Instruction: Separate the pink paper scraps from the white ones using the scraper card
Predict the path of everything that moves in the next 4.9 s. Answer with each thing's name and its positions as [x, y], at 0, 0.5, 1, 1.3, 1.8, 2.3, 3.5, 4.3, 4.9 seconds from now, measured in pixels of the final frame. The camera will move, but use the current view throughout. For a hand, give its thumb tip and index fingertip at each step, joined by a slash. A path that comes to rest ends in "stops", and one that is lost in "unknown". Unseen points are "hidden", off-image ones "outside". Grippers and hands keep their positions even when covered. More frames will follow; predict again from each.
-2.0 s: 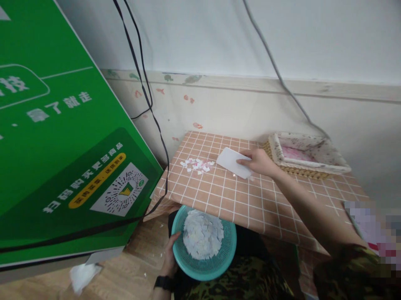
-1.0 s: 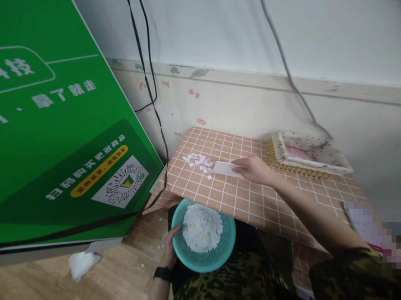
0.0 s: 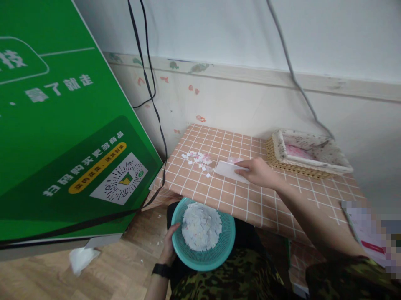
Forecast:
white scraper card: [231, 171] [233, 171] [234, 178] [237, 178] [232, 181] [233, 179] [227, 190] [227, 181] [217, 173]
teal plastic basket of white scraps: [203, 232] [214, 237] [225, 239] [227, 240] [236, 240] [236, 240] [240, 241] [245, 243] [238, 243]
left hand: [179, 224]/[183, 221] [191, 224]/[195, 222] [200, 225]/[206, 224] [202, 225]/[209, 224] [210, 225]/[216, 222] [209, 225]/[216, 222] [213, 225]/[220, 223] [216, 225]/[224, 225] [210, 223]/[217, 222]
right hand: [239, 170]/[234, 169] [240, 168]/[233, 167] [245, 178]/[239, 176] [247, 178]/[240, 177] [244, 183]/[236, 180] [243, 179]/[236, 178] [238, 201]/[229, 194] [238, 187]/[233, 183] [227, 173]/[223, 175]

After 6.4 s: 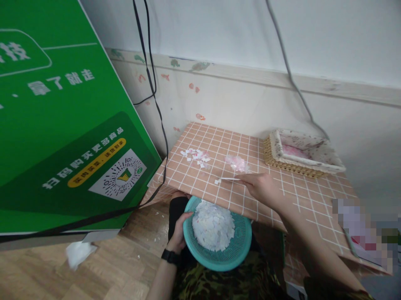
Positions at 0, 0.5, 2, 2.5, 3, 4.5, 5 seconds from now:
white scraper card: [232, 179] [228, 197] [215, 164] [216, 169] [202, 185] [220, 156] [218, 154]
teal plastic basket of white scraps: [217, 232] [214, 232] [201, 231] [201, 231] [201, 230] [207, 233] [206, 232]
left hand: [192, 213]/[196, 215] [188, 211]/[193, 213] [178, 211]/[182, 212] [178, 211]/[182, 212] [178, 211]/[182, 211] [184, 215]/[188, 215] [184, 215]/[188, 215]
right hand: [243, 180]/[235, 178] [243, 206]/[234, 200] [227, 168]/[223, 166] [226, 169]/[222, 169] [209, 190]/[204, 180] [228, 155]/[223, 153] [225, 153]/[220, 152]

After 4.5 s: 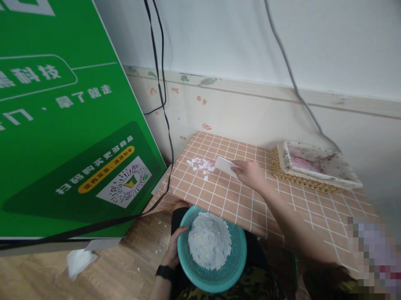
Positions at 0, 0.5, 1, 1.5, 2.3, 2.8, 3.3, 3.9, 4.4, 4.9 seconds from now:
white scraper card: [227, 167] [224, 164] [221, 169] [220, 169] [213, 172] [215, 178] [216, 182] [224, 180] stops
right hand: [234, 166]/[230, 163] [232, 164]/[227, 162] [232, 167]/[225, 166] [229, 167]/[221, 166] [222, 169]/[214, 168] [225, 175]/[216, 176] [227, 179]/[219, 177] [234, 178]/[232, 182] stops

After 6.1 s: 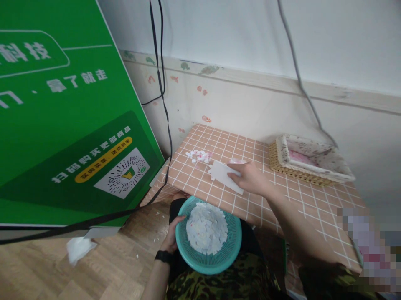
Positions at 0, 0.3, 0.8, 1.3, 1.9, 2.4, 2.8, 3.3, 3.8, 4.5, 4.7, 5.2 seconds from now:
white scraper card: [226, 177] [224, 177] [227, 177] [230, 182] [238, 179] [227, 173] [225, 180] [229, 173] [224, 172] [210, 185] [201, 190] [180, 170]
teal plastic basket of white scraps: [208, 234] [209, 234] [209, 234] [208, 234] [208, 233] [208, 233] [209, 233] [206, 231] [196, 229] stops
left hand: [185, 216]/[188, 218] [186, 216]/[189, 218] [186, 216]/[189, 218] [185, 216]/[189, 218] [185, 216]/[188, 218] [186, 216]/[189, 218] [186, 216]/[190, 218] [183, 214]/[187, 215] [173, 210]/[176, 210] [172, 206]/[177, 205] [172, 206]/[177, 206] [173, 208]/[175, 208]
right hand: [233, 173]/[228, 173] [229, 172]/[227, 174] [232, 172]/[228, 170] [235, 176]/[230, 171] [243, 178]/[241, 171] [233, 171]/[228, 165] [233, 178]/[228, 172] [235, 171]/[231, 165] [232, 171]/[226, 166] [219, 192]/[210, 186] [215, 195]/[206, 188] [181, 182]/[177, 174]

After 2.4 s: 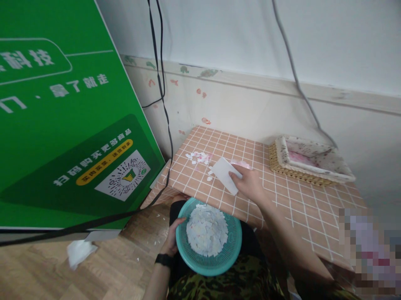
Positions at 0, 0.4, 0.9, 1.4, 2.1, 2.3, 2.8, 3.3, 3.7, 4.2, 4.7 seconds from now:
white scraper card: [226, 175] [225, 182] [229, 174] [223, 173] [210, 187] [201, 192] [180, 172] [190, 171] [206, 173] [238, 171] [221, 149]
teal plastic basket of white scraps: [209, 236] [209, 235] [206, 233] [197, 231] [197, 229] [197, 229] [197, 230] [197, 230] [198, 230] [204, 235] [212, 237]
left hand: [186, 219]/[189, 220] [187, 219]/[190, 220] [183, 216]/[187, 217] [173, 213]/[176, 213] [172, 209]/[177, 208] [172, 209]/[177, 209] [173, 210]/[175, 210] [173, 210]/[176, 209] [174, 211]/[179, 210] [182, 214]/[186, 214] [189, 219]/[193, 219]
right hand: [233, 172]/[228, 166] [232, 180]/[227, 174] [234, 173]/[230, 166] [231, 173]/[226, 167] [219, 194]/[210, 188] [214, 197]/[206, 190] [181, 184]/[177, 176] [190, 184]/[188, 175] [209, 187]/[206, 175] [243, 170]/[239, 163] [229, 148]/[224, 146]

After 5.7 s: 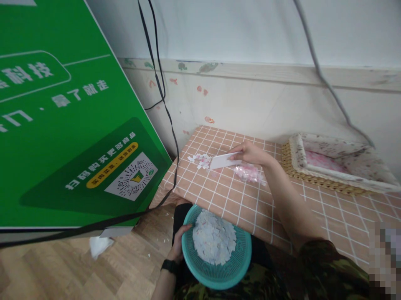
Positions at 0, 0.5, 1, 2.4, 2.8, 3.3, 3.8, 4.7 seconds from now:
white scraper card: [225, 161] [217, 164] [223, 170] [219, 156] [222, 160] [223, 154] [228, 164] [228, 168]
right hand: [231, 159]/[226, 158] [226, 161]/[220, 160] [231, 167]/[224, 167] [224, 154]/[221, 153] [230, 157]/[226, 157] [231, 153]/[227, 152] [233, 160]/[228, 159] [234, 164]/[230, 163]

